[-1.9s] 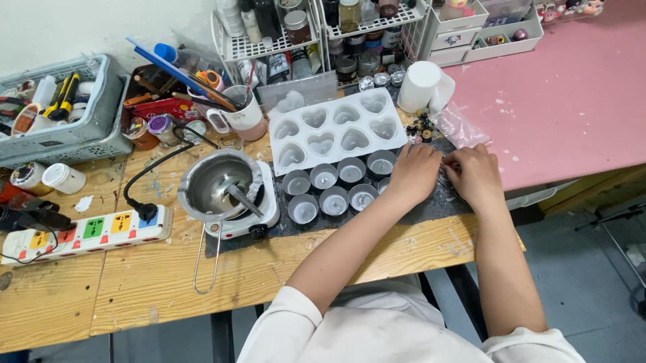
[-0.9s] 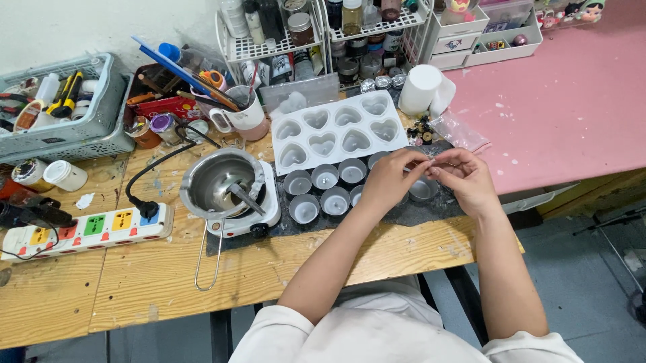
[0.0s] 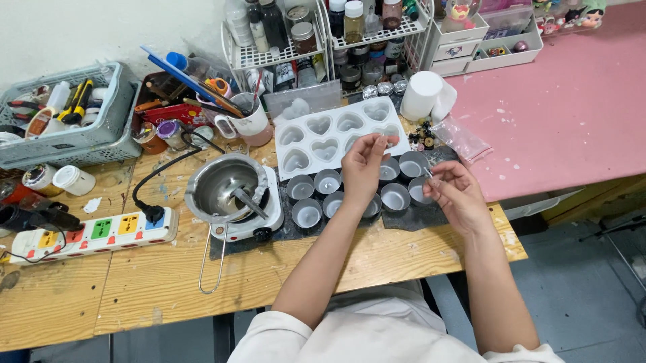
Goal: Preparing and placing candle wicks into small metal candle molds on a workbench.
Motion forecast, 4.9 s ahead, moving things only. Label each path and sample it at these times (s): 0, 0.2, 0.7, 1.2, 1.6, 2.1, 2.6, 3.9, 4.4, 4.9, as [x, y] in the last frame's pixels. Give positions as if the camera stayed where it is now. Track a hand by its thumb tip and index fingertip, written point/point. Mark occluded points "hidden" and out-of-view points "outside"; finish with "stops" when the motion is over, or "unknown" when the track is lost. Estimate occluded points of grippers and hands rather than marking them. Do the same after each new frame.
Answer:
small wick with silver tab: [429, 173] [426, 171] [419, 173] [427, 172] [419, 175] [417, 172] [412, 167] stops
left hand: [382, 140]/[386, 138] [398, 149]/[403, 149] [414, 163]/[414, 160] [401, 163]/[411, 165] [424, 174]/[426, 172] [418, 178]/[414, 173] [412, 173]/[411, 168] [411, 176]/[404, 158] [408, 178]/[401, 159] [409, 179]/[399, 151]
right hand: [434, 180]/[435, 170] [430, 181]/[433, 167] [430, 179]/[432, 170] [436, 177]/[438, 167] [433, 180]/[436, 169] [420, 179]/[423, 167] [417, 170]/[418, 163] stops

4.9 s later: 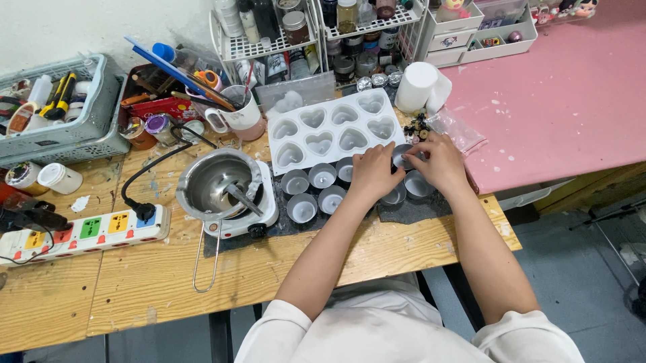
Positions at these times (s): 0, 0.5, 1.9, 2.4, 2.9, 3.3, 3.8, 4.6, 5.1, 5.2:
small wick with silver tab: [403, 157] [392, 162] [400, 159] [416, 184] [414, 185] [414, 184] [413, 184] [419, 188] stops
left hand: [401, 171]/[391, 143] [391, 183]/[380, 124] [397, 168]/[396, 152] [416, 202]/[410, 173] [414, 199]/[409, 173] [413, 199]/[409, 172] [414, 199]/[410, 173] [417, 187]/[414, 170] [430, 165]/[436, 157] [433, 161]/[435, 158]
right hand: [406, 159]/[411, 155] [399, 168]/[397, 157] [411, 157]/[412, 153] [423, 186]/[424, 179] [422, 189]/[422, 183] [422, 187]/[422, 180] [417, 184]/[421, 179] [443, 167]/[444, 158] [441, 166]/[445, 160] [446, 162]/[449, 156]

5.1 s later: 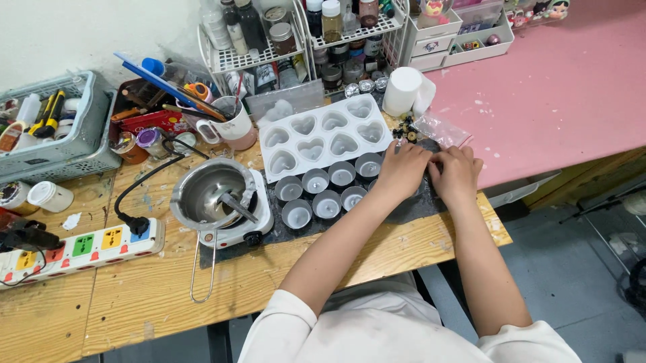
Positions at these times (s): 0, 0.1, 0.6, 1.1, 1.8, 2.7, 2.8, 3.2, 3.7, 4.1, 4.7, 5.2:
small wick with silver tab: hidden hidden hidden [415, 167] [380, 185] [381, 185] [380, 187] [378, 188] [377, 189] [377, 189] [385, 193] [379, 195]
left hand: [419, 165]/[425, 157] [422, 162]/[424, 159] [424, 159]/[424, 157] [411, 167]/[409, 162] [376, 192]/[378, 183] [374, 190]/[371, 182] [377, 194]/[374, 185] [378, 195]/[375, 186] [375, 194]/[374, 187] [373, 195]/[374, 188] [377, 208]/[370, 184] [384, 208]/[369, 187]
right hand: [430, 166]/[433, 160] [434, 162]/[437, 156] [433, 163]/[440, 158] [416, 174]/[423, 164] [388, 194]/[388, 187] [389, 191]/[389, 181] [385, 193]/[384, 182] [382, 191]/[384, 186] [382, 191]/[383, 186] [381, 192]/[384, 186] [391, 196]/[393, 190] [385, 197]/[386, 191]

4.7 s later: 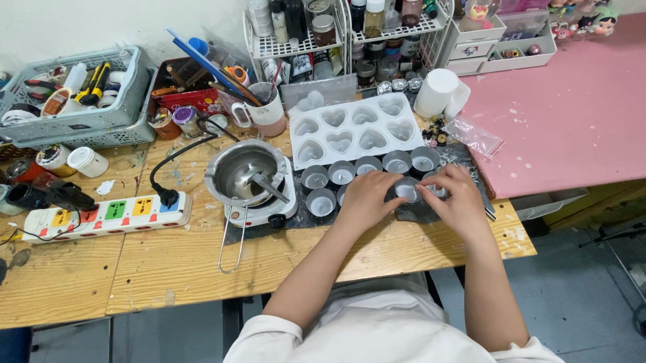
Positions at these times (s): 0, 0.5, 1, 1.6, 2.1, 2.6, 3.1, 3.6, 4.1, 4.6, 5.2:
small black wick holder: hidden hidden hidden hidden hidden hidden hidden hidden hidden [431, 116] [392, 160]
left hand: [404, 202]/[399, 178] [411, 203]/[398, 181] [410, 204]/[400, 181] [408, 205]/[400, 181] [408, 204]/[400, 180] [408, 204]/[400, 180] [407, 200]/[402, 179] [405, 203]/[402, 181] [405, 208]/[402, 179] [413, 203]/[396, 170] [391, 170]/[386, 152]
right hand: [420, 191]/[422, 185] [413, 193]/[415, 187] [414, 192]/[416, 186] [413, 195]/[416, 188] [413, 194]/[416, 187] [413, 193]/[416, 187] [444, 138]/[450, 133] [440, 136]/[441, 124] [429, 139]/[433, 132] [431, 124]/[438, 117] [402, 165]/[400, 155]

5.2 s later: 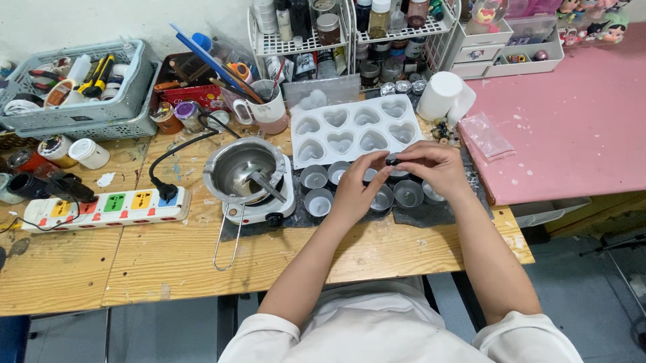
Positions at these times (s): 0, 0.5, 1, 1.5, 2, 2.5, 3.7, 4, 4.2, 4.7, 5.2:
small black wick holder: [392, 161] [389, 165] [383, 167] [385, 161] [406, 146] [390, 156] [371, 168] stops
left hand: [390, 171]/[385, 153] [386, 168]/[387, 162] [379, 164]/[378, 163] [373, 160]/[374, 152] [380, 166]/[382, 156] [381, 165]/[384, 150] [368, 184]/[362, 158] stops
right hand: [402, 167]/[400, 157] [396, 171]/[396, 163] [389, 176]/[389, 167] [393, 170]/[395, 161] [410, 153]/[414, 143] [399, 163]/[400, 155] [377, 169]/[376, 165] [374, 168]/[372, 163] [372, 169]/[368, 160] [379, 170]/[374, 161] [379, 170]/[376, 162]

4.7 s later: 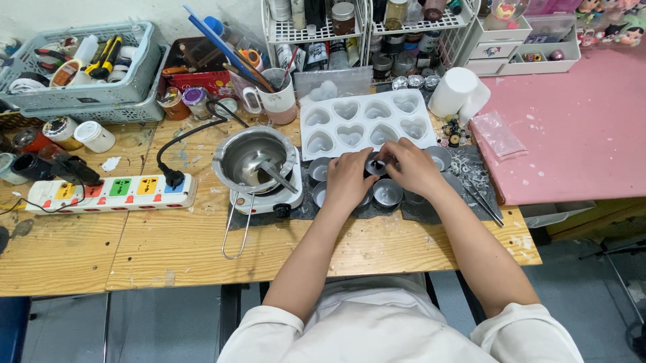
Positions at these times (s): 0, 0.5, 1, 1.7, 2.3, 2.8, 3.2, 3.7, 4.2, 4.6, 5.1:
small pinkish wick holder: hidden hidden hidden hidden [442, 133] [418, 156] [416, 157] [411, 159] [410, 162] stops
left hand: [376, 180]/[370, 149] [376, 180]/[370, 149] [376, 178]/[369, 150] [408, 177]/[412, 162] [385, 173]/[387, 157] [396, 182]/[394, 163] [397, 184]/[394, 165] stops
right hand: [389, 166]/[384, 157] [389, 166]/[386, 158] [421, 137]/[419, 128] [452, 148]/[452, 137] [439, 136]/[445, 131] [421, 161]/[422, 152] [419, 163]/[420, 154] [416, 164]/[415, 155] [421, 165]/[416, 163] [419, 166]/[415, 165] [462, 132]/[454, 125]

